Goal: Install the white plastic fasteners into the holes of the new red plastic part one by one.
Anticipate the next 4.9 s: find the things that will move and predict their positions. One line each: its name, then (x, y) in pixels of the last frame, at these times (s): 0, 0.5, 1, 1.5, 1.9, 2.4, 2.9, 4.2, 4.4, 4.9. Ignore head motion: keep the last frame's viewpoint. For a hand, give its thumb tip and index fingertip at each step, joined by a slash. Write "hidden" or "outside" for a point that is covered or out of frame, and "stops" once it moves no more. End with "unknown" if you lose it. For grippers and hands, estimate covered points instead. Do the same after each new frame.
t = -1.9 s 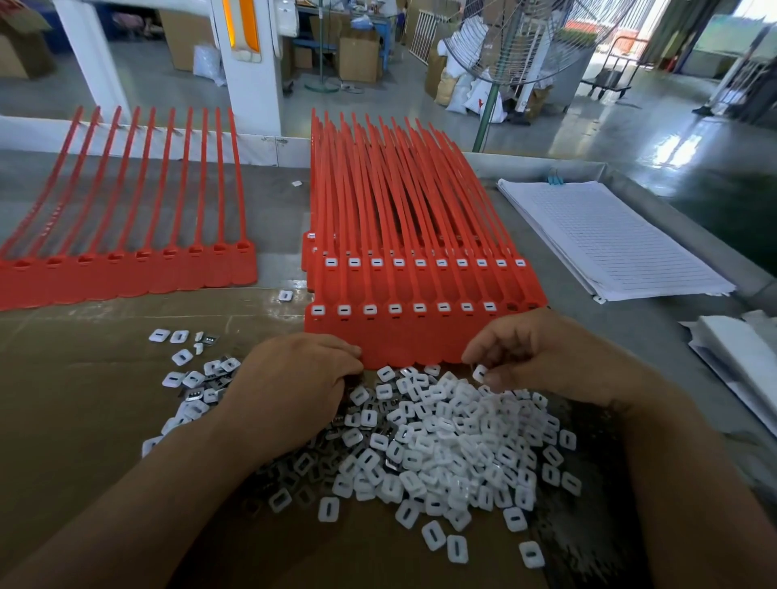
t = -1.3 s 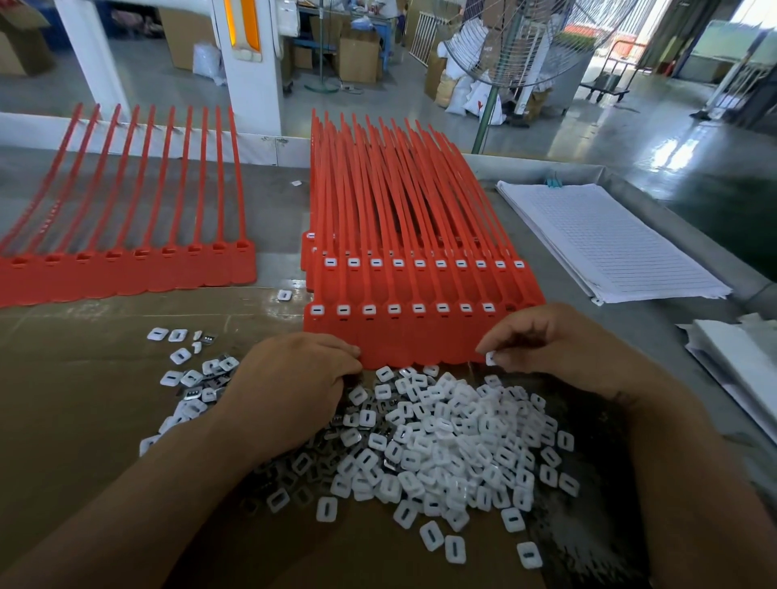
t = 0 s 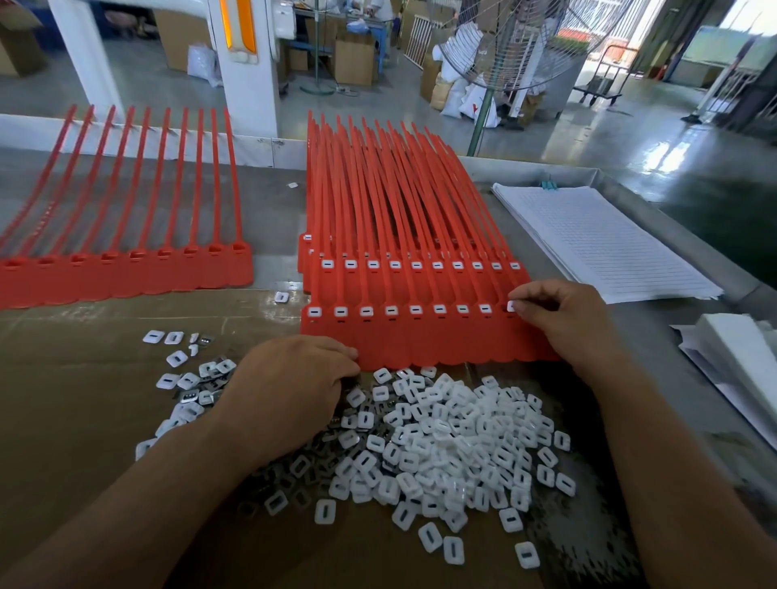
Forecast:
left hand: (347, 356)/(382, 347) (349, 355)/(384, 345) (346, 353)/(382, 346) (347, 352)/(382, 342) (348, 354)/(383, 344) (349, 359)/(382, 348) (345, 360)/(381, 348) (342, 360)/(376, 350) (333, 371)/(363, 365) (338, 369)/(368, 360)
right hand: (508, 302)/(506, 293) (501, 308)/(497, 299) (498, 307)/(497, 300) (494, 308)/(490, 298) (492, 310)/(493, 297) (495, 313)/(493, 300) (498, 310)/(494, 300) (478, 444)/(445, 395) (482, 489)/(429, 422) (463, 471)/(446, 441)

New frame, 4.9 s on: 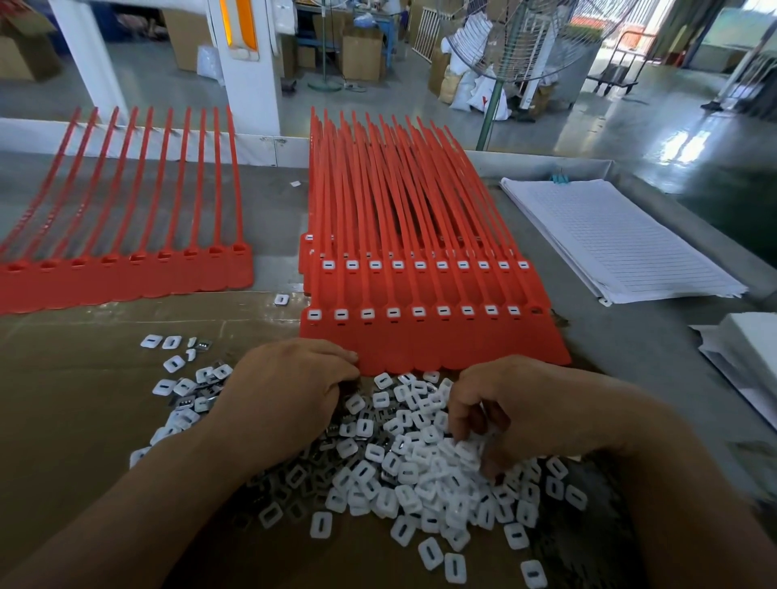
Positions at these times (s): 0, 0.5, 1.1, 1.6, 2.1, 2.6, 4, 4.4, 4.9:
white plastic fastener: hidden (472, 424) (459, 408) (478, 354) (537, 296) (538, 303) (529, 313) stops
left hand: (339, 371)/(370, 361) (347, 363)/(379, 354) (345, 356)/(380, 347) (347, 358)/(382, 349) (350, 355)/(387, 344) (348, 358)/(382, 347) (338, 360)/(371, 354) stops
right hand: (468, 477)/(450, 446) (454, 445)/(446, 434) (449, 403)/(435, 410) (466, 367)/(467, 354) (533, 295)/(529, 283) (534, 302)/(529, 291) (523, 314)/(521, 302) stops

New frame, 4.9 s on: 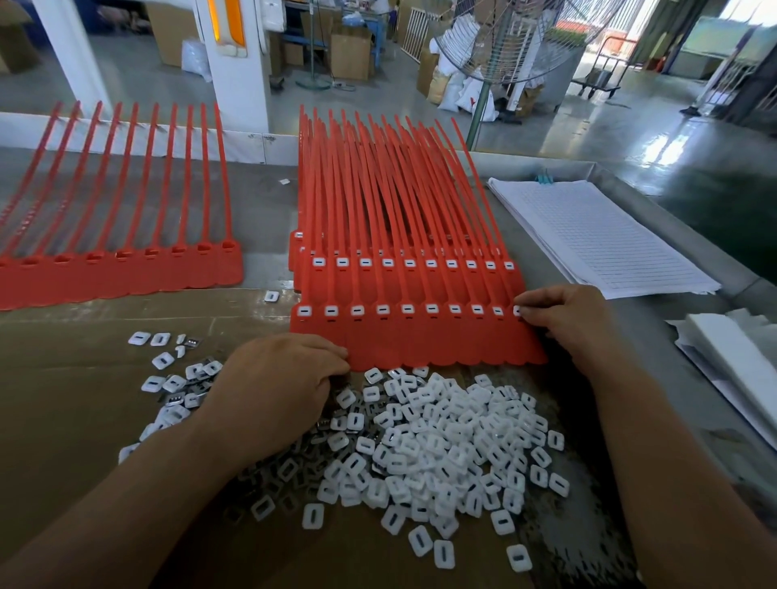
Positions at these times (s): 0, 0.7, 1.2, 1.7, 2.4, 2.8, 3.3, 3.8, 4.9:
white plastic fastener: (517, 311) (524, 305) (525, 301) (523, 307) (526, 294) (527, 291) (523, 292) (523, 294) hidden
left hand: (334, 359)/(369, 348) (340, 355)/(374, 346) (337, 355)/(372, 346) (333, 361)/(365, 355) (336, 355)/(369, 347) (324, 364)/(353, 362) (331, 358)/(364, 349) (339, 351)/(372, 342) (332, 360)/(363, 356)
right hand: (511, 310)/(511, 298) (516, 308)/(522, 293) (522, 304)/(520, 291) (516, 306)/(514, 294) (519, 294)/(526, 285) (522, 290)/(523, 282) (519, 290)/(516, 277) (517, 291)/(519, 276) (515, 296)/(520, 286)

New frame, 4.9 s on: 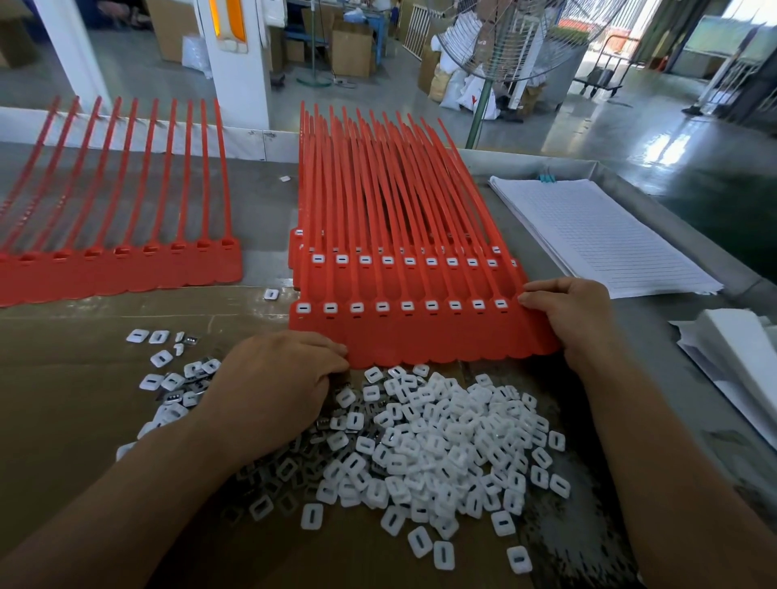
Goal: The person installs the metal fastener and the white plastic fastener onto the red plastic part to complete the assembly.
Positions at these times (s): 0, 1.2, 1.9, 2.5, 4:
red plastic seal strip: (408, 317) (408, 313) (410, 317) (425, 277) (406, 269)
white plastic fastener: (500, 304) (500, 304) (505, 301) (534, 267) (496, 261)
white plastic fastener: hidden hidden (527, 297) (558, 267) (514, 261)
left hand: (329, 361)/(360, 357) (317, 388)/(348, 377) (320, 332)/(297, 269) (311, 315)/(324, 297) (269, 315)/(290, 275)
right hand: (514, 297)/(520, 288) (516, 287)/(521, 279) (522, 329)/(524, 315) (542, 305)/(548, 288) (518, 275)/(525, 268)

